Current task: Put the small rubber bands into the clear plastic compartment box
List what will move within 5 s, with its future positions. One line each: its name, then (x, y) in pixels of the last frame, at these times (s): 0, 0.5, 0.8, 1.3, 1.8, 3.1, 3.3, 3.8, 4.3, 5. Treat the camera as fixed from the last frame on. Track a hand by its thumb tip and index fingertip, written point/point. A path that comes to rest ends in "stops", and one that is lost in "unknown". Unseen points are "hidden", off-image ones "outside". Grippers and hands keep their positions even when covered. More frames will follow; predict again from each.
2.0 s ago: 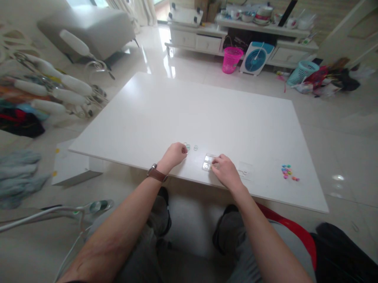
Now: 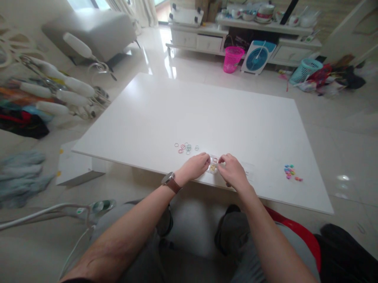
clear plastic compartment box: (211, 164) (212, 164) (210, 164) (209, 164) (209, 163) (210, 164) (210, 163) (209, 163) (206, 168) (205, 171)
bunch of red rubber bands: (181, 149) (181, 149) (181, 149) (181, 149) (181, 149) (182, 154) (183, 151) (198, 158) (202, 161) (203, 166)
left hand: (210, 162)/(209, 165) (207, 161)/(208, 164) (193, 152)/(194, 154) (178, 145)/(179, 147) (175, 148)/(179, 147) (181, 154)/(180, 158) (182, 151)/(181, 152) (198, 158)/(197, 159) (203, 161)/(203, 163) (188, 154)/(191, 153)
right hand: (221, 165)/(219, 164) (220, 166)/(219, 167) (218, 173)/(215, 173) (217, 174)/(214, 172) (217, 173)/(213, 169) (217, 172)/(216, 172) (217, 172)/(216, 172) (214, 167)/(214, 165) (212, 173)/(207, 159) (212, 177)/(206, 162)

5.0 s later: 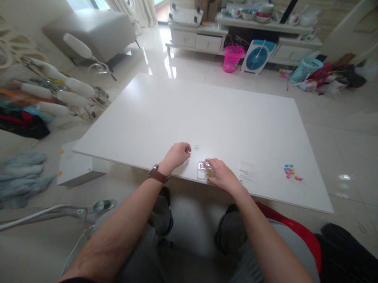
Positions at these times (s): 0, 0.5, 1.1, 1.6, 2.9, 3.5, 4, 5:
small dark rubber band: (177, 152) (179, 153) (200, 163) hidden hidden hidden hidden hidden
bunch of green rubber bands: (188, 148) (188, 148) (188, 148) (188, 148) (188, 157) (193, 155) (200, 166) (200, 176)
left hand: (187, 154)/(190, 153) (176, 155)/(178, 156) (199, 162)/(201, 165) (183, 152)/(185, 150) (186, 157)/(186, 158) (192, 155)/(193, 155) (199, 165)/(202, 166) (186, 155)/(189, 155)

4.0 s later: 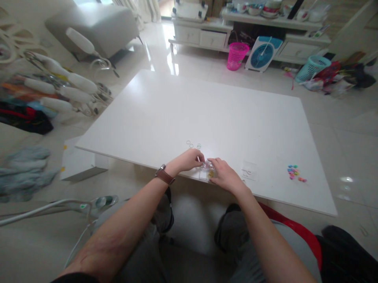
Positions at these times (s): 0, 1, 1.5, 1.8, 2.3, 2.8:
bunch of green rubber bands: (202, 164) (202, 175) stops
left hand: (201, 163)/(204, 165) (188, 153)/(191, 153) (193, 157)/(195, 158) (194, 158)/(196, 158) (189, 155)/(192, 156) (193, 160)/(195, 160)
right hand: (213, 177)/(207, 161) (213, 177)/(207, 161) (209, 180)/(205, 173) stops

